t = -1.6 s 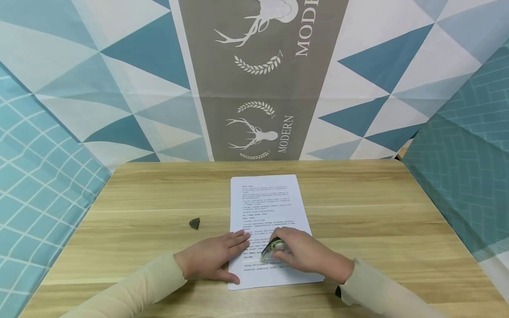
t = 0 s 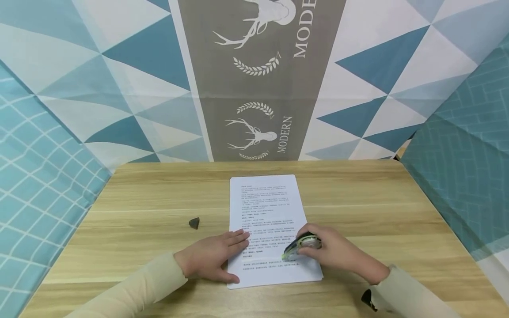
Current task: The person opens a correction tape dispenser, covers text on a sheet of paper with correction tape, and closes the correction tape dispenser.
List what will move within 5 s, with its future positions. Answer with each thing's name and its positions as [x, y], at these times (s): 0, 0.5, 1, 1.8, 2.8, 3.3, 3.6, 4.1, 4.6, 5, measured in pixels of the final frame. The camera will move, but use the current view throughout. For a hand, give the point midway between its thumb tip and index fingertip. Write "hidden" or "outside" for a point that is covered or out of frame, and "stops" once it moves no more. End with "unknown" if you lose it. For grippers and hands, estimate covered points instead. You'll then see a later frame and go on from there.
black and green correction tape dispenser: [302, 246] [309, 235] [309, 234] [309, 234] [310, 235] [311, 235] [308, 234] [304, 235] [300, 234] [297, 235]
small dark triangular dispenser cap: [195, 223] [195, 223] [195, 223] [193, 226] [193, 225] [199, 225] [212, 226] [234, 233] [242, 235] [251, 239]
right hand: [294, 250] [302, 236] [303, 230] [303, 226] [305, 226] [306, 226] [304, 224] [300, 225] [296, 224] [293, 225]

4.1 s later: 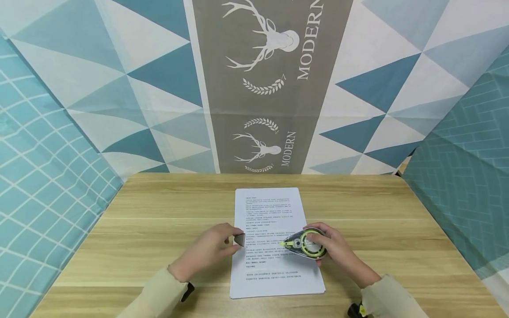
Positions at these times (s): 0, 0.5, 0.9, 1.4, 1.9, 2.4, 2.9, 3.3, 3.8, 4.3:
black and green correction tape dispenser: [306, 244] [302, 243] [299, 243] [296, 244] stops
small dark triangular dispenser cap: [239, 239] [247, 242] [255, 246] [263, 249] [266, 251] stops
left hand: [236, 244] [244, 248] [252, 251] [261, 254] [265, 256] [266, 255] stops
right hand: [302, 234] [298, 233] [295, 234] [292, 235] [289, 236] stops

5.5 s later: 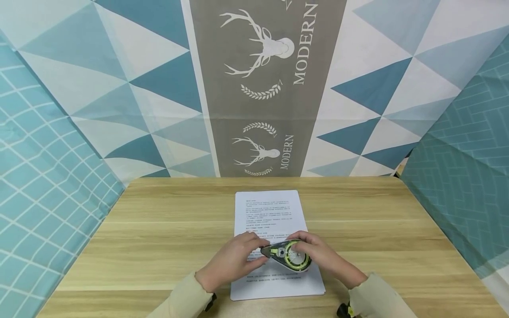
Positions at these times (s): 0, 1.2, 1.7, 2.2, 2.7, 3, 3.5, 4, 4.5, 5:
black and green correction tape dispenser: [290, 255] [309, 236] [313, 232] [321, 225] [328, 220] [332, 219] stops
small dark triangular dispenser cap: [266, 251] [289, 223] [296, 215] [308, 207] [317, 203] [323, 202] stops
left hand: [264, 255] [255, 259] stops
right hand: [286, 245] [309, 230] [315, 227] [324, 220] [332, 217] [336, 216] [339, 214] [339, 215] stops

